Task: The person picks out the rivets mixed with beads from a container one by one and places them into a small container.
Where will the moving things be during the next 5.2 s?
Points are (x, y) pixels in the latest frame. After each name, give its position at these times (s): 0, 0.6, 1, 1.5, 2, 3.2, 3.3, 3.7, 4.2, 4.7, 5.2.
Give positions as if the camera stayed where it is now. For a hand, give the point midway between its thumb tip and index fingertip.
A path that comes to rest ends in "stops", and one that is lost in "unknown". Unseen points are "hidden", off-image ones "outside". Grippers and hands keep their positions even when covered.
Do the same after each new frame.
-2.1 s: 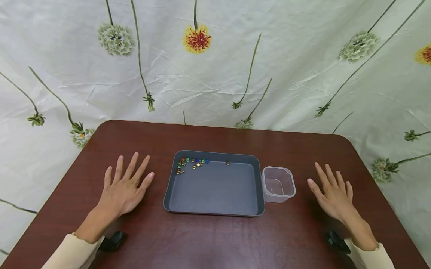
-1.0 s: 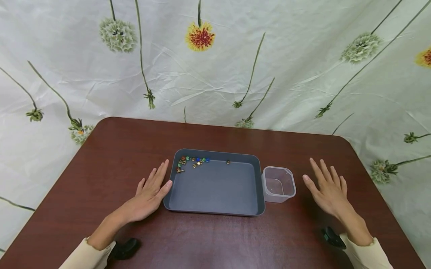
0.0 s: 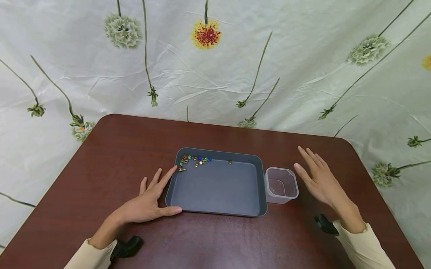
small brass rivet: (197, 165) (197, 165) (197, 165) (197, 165) (197, 165) (197, 165) (197, 165) (195, 165) (196, 162) (200, 159) (208, 155)
right hand: (288, 156) (270, 147) (250, 148) (224, 152) (202, 154) (186, 165) (186, 165) (186, 164) (187, 162) (193, 159) (201, 155)

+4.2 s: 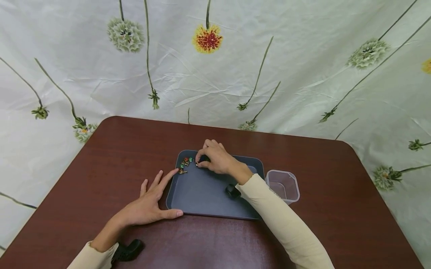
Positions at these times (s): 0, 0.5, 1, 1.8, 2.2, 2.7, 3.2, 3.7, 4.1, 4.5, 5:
small brass rivet: (197, 164) (201, 161) (209, 157) (235, 153) (253, 157) (272, 166) (280, 175) (281, 181) (278, 185) (277, 185) (272, 182)
right hand: (188, 165) (194, 161) (202, 157) (226, 154) (245, 159) (263, 168) (273, 177) (274, 183) (270, 186) stops

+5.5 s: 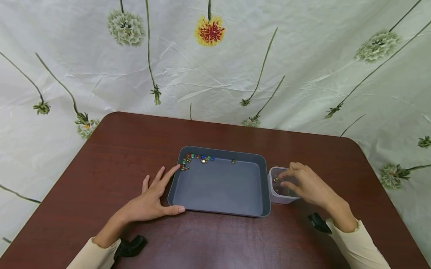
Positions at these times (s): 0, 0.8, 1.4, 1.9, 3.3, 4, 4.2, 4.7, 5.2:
right hand: (271, 182) (270, 175) (260, 170) (253, 162) (220, 161) (200, 161) (198, 162) (194, 162) (193, 162)

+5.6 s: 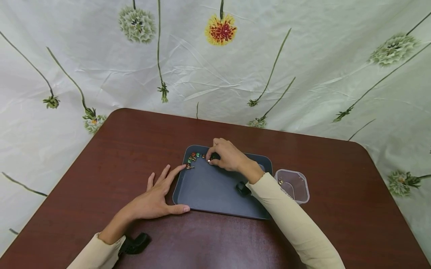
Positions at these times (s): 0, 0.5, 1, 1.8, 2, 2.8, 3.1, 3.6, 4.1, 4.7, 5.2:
small brass rivet: (209, 161) (210, 160) (211, 160) (211, 162) (212, 163) (219, 161) (221, 160) (230, 162) (248, 162) (271, 163) (284, 166)
right hand: (199, 162) (199, 161) (200, 161) (201, 162) (201, 163) (209, 161) (212, 161) (220, 163) (238, 164) (262, 165) (275, 168)

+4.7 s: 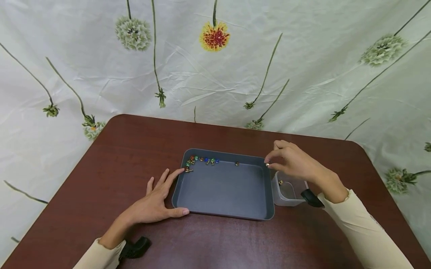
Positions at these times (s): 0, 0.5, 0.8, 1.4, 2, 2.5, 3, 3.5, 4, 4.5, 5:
small brass rivet: (267, 164) (280, 167) (286, 173) (288, 174) hidden hidden hidden hidden hidden hidden hidden
right hand: (259, 166) (272, 169) (277, 173) (279, 176) (279, 176) (277, 175) (272, 173) (266, 172) (259, 170) (256, 168) (245, 165)

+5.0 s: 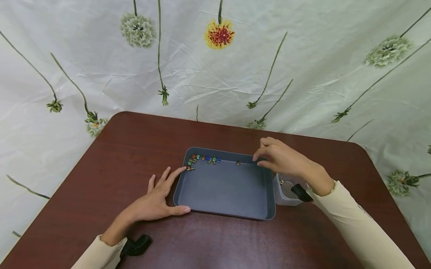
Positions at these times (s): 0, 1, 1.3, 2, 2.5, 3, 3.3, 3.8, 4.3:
right hand: (247, 164) (219, 161) (213, 163) (207, 163) (205, 164) (205, 165) (204, 165) (206, 164) (210, 162)

